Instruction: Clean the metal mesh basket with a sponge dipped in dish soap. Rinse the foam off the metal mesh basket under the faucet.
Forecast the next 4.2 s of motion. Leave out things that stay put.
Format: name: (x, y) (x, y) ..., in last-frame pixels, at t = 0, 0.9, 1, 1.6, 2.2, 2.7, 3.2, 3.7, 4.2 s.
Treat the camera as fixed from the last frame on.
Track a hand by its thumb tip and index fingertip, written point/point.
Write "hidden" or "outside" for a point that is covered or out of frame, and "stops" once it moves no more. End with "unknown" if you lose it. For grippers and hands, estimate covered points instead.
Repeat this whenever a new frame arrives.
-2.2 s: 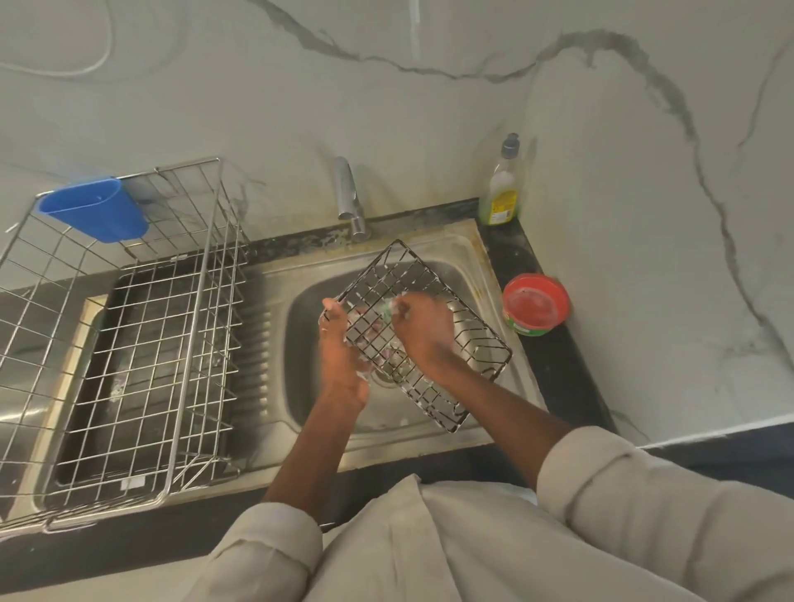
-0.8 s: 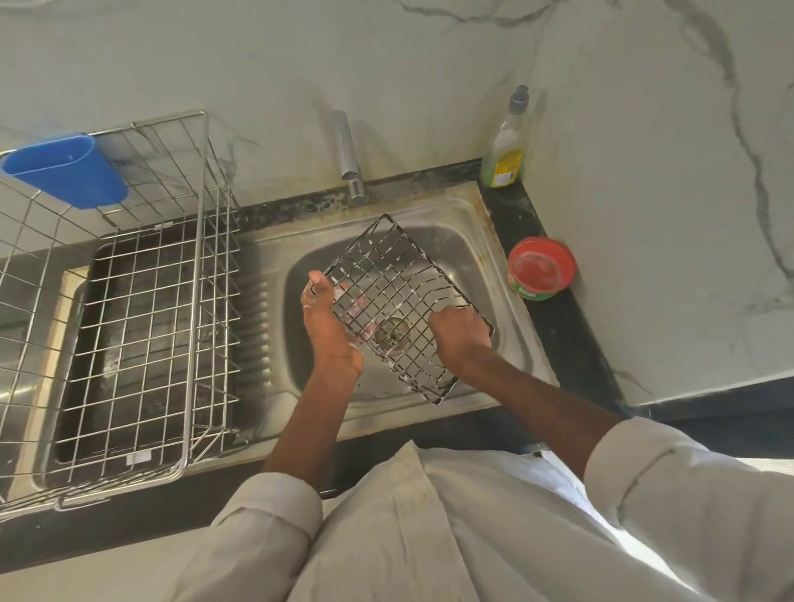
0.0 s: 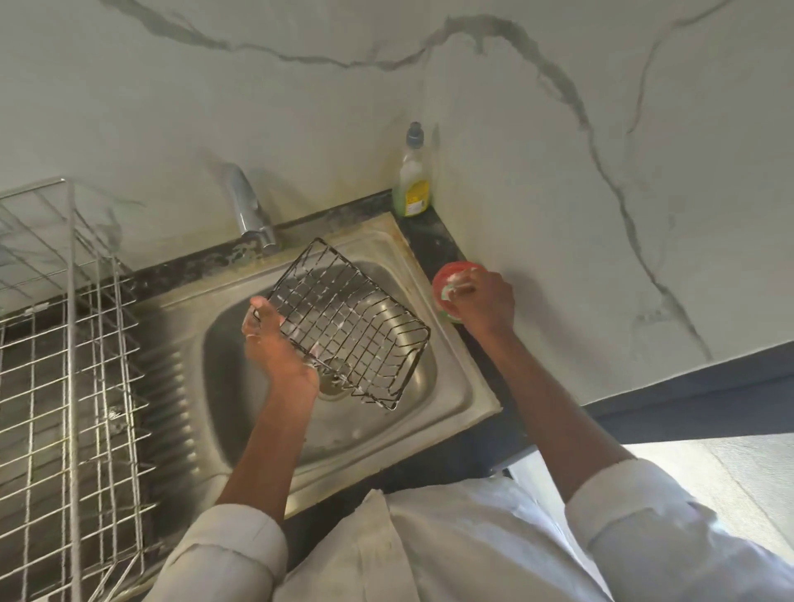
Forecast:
black wire mesh basket: (347, 323) (314, 338) (316, 339) (313, 303) (331, 309) (330, 314) (322, 311) (299, 297) (329, 301)
left hand: (257, 291)/(274, 304) (284, 295)/(265, 282) (297, 300)/(276, 280) (274, 252)/(263, 262) (270, 296)/(288, 307) (286, 272)/(285, 273) (296, 278)/(303, 288) (249, 282)/(262, 286) (294, 271)/(295, 276)
right hand: (459, 290)/(453, 282) (313, 249)/(314, 273) (323, 270)/(317, 276) (339, 274)/(326, 280) (353, 289)/(340, 292) (347, 292)/(337, 295) (338, 289)/(328, 292) (328, 277)/(312, 279) (355, 277)/(341, 275)

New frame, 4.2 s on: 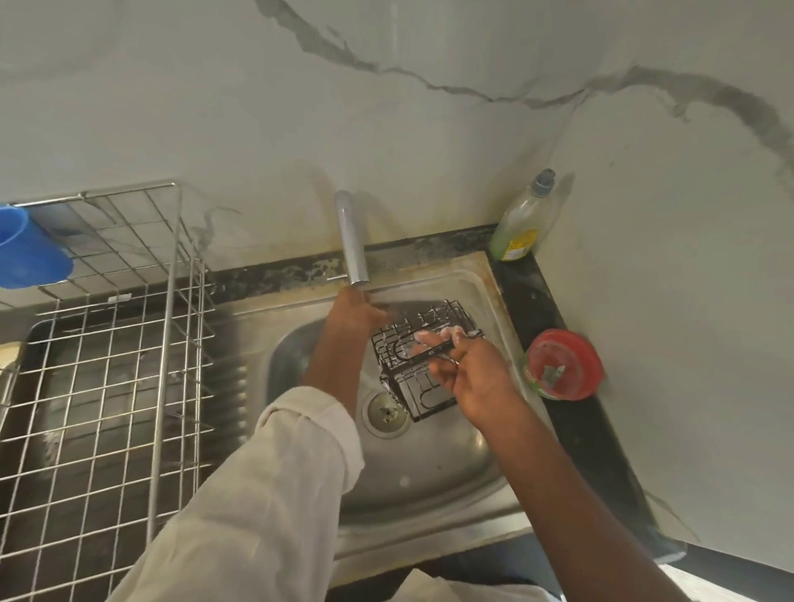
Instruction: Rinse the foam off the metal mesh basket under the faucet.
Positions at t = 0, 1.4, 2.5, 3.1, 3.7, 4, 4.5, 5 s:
black wire mesh basket: (422, 356) (361, 379) (370, 374) (400, 367) (370, 367) (361, 372) (408, 350) (406, 356)
left hand: (377, 301)/(377, 307) (316, 393)/(307, 336) (334, 368)/(334, 325) (358, 321)/(364, 312) (332, 343)/(332, 353) (311, 350)/(298, 359) (370, 309)/(363, 300) (353, 312)/(344, 315)
right hand: (454, 335)/(440, 331) (351, 309)/(344, 289) (357, 342)/(350, 326) (393, 347)/(404, 345) (402, 316)/(422, 310) (370, 328)/(383, 335) (432, 321)/(440, 338) (426, 324)/(441, 348)

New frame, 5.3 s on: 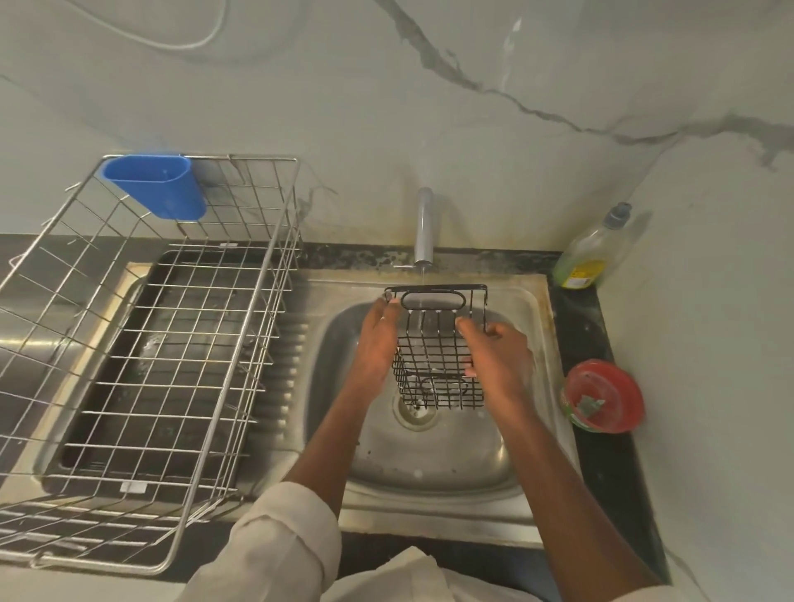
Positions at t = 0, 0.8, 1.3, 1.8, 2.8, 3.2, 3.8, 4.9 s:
black wire mesh basket: (437, 346) (466, 335) (439, 328) (405, 335) (466, 342) (426, 334) (401, 339) (461, 334)
left hand: (399, 296)/(390, 294) (421, 285)/(437, 296) (404, 296)/(421, 320) (359, 286)/(381, 314) (428, 295)/(423, 303) (383, 308)/(393, 315) (359, 315)/(368, 319) (444, 284)/(444, 294)
right hand: (466, 314)/(472, 339) (502, 313)/(504, 334) (465, 304)/(476, 333) (432, 301)/(438, 320) (505, 309)/(499, 330) (456, 302)/(465, 316) (423, 301)/(438, 316) (486, 307)/(485, 295)

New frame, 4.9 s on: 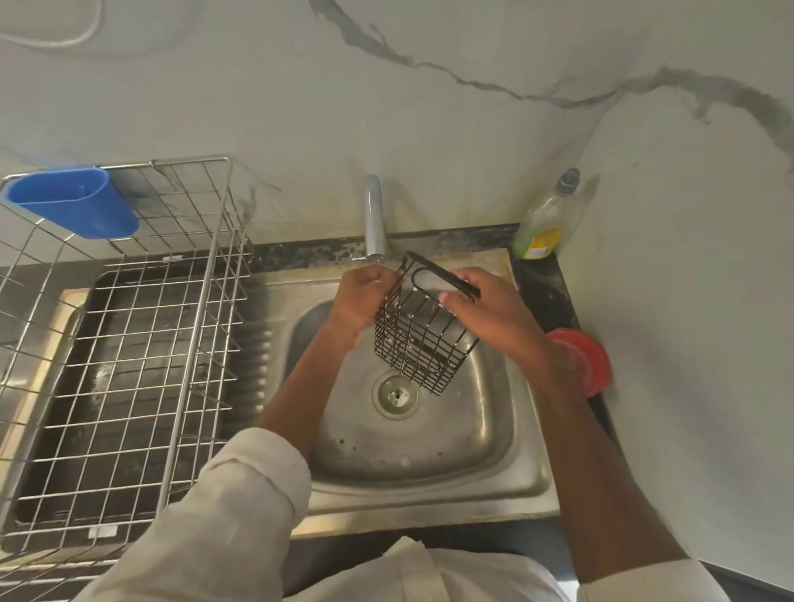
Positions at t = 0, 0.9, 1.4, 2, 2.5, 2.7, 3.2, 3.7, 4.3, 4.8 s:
black wire mesh basket: (426, 323) (427, 352) (392, 364) (389, 343) (397, 340) (406, 337) (394, 335) (387, 340) (413, 336) (396, 365)
left hand: (404, 273)/(405, 283) (369, 332)/(390, 366) (347, 380)/(365, 385) (355, 390)/(383, 391) (360, 357)/(369, 360) (376, 345)/(385, 342) (367, 360)/(375, 361) (362, 352)/(359, 348) (370, 355)/(376, 354) (347, 391)/(353, 391)
right hand: (446, 293)/(444, 281) (428, 287)/(434, 316) (384, 320)/(453, 294) (361, 317)/(427, 280) (374, 324)/(425, 276) (379, 320)/(428, 270) (360, 319)/(405, 264) (363, 338)/(389, 264) (381, 274)/(419, 255) (380, 295)/(398, 304)

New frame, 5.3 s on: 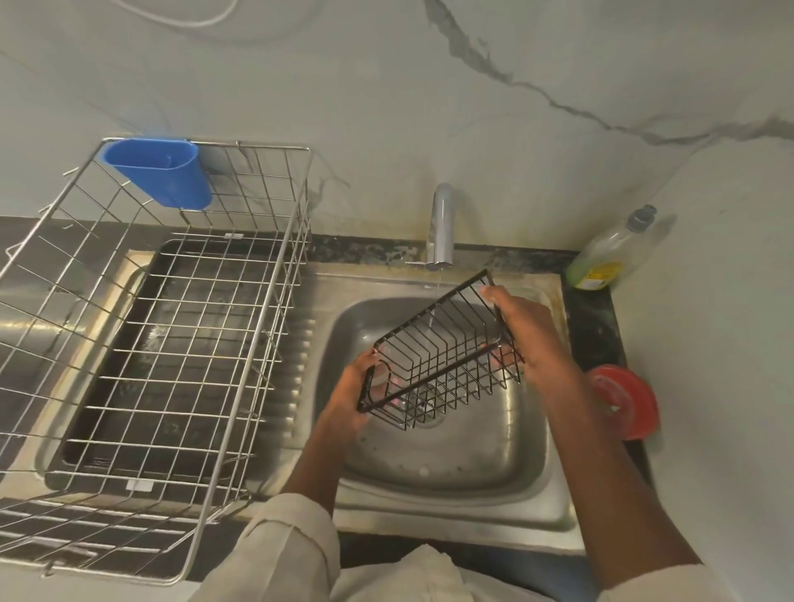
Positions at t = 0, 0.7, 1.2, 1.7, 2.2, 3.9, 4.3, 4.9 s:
black wire mesh basket: (440, 353) (454, 346) (439, 339) (465, 335) (498, 322) (494, 317) (499, 317) (500, 310)
left hand: (380, 359)/(385, 354) (394, 355)/(398, 354) (382, 343)/(388, 347) (402, 335)/(409, 335) (417, 303)/(440, 316) (428, 289)/(438, 292) (433, 298)/(457, 312) (435, 276)/(449, 281)
right hand: (481, 287)/(485, 313) (496, 277)/(498, 298) (485, 260)/(500, 290) (520, 258)/(528, 286) (560, 254)/(562, 275) (522, 291)/(576, 253) (524, 285)/(580, 255) (529, 290)/(578, 252)

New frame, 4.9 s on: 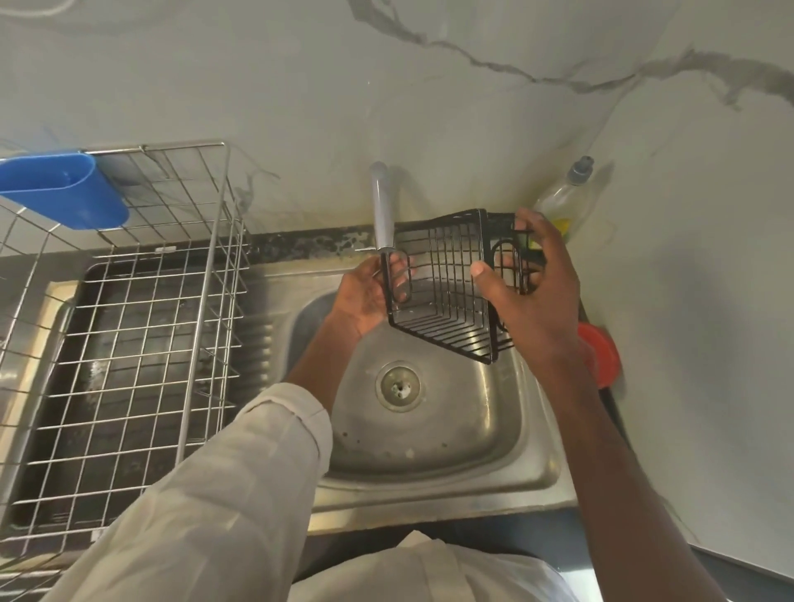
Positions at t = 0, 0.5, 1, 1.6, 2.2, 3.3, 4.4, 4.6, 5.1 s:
black wire mesh basket: (454, 285) (453, 290) (407, 308) (422, 313) (420, 303) (348, 350) (362, 352) (346, 357) (363, 359)
left hand: (386, 259)/(402, 262) (380, 264)/(392, 272) (341, 298)/(337, 301) (357, 298)/(362, 290) (357, 293)/(356, 278) (273, 374)/(264, 357) (340, 406)/(301, 376) (327, 418)/(293, 391) (330, 434)/(300, 395)
right hand: (474, 263)/(518, 215) (494, 267)/(522, 228) (470, 276)/(468, 270) (484, 293)/(493, 261) (484, 289)/(478, 265) (413, 332)/(392, 295) (414, 301)/(408, 293) (391, 295)/(387, 291) (410, 299)/(399, 290)

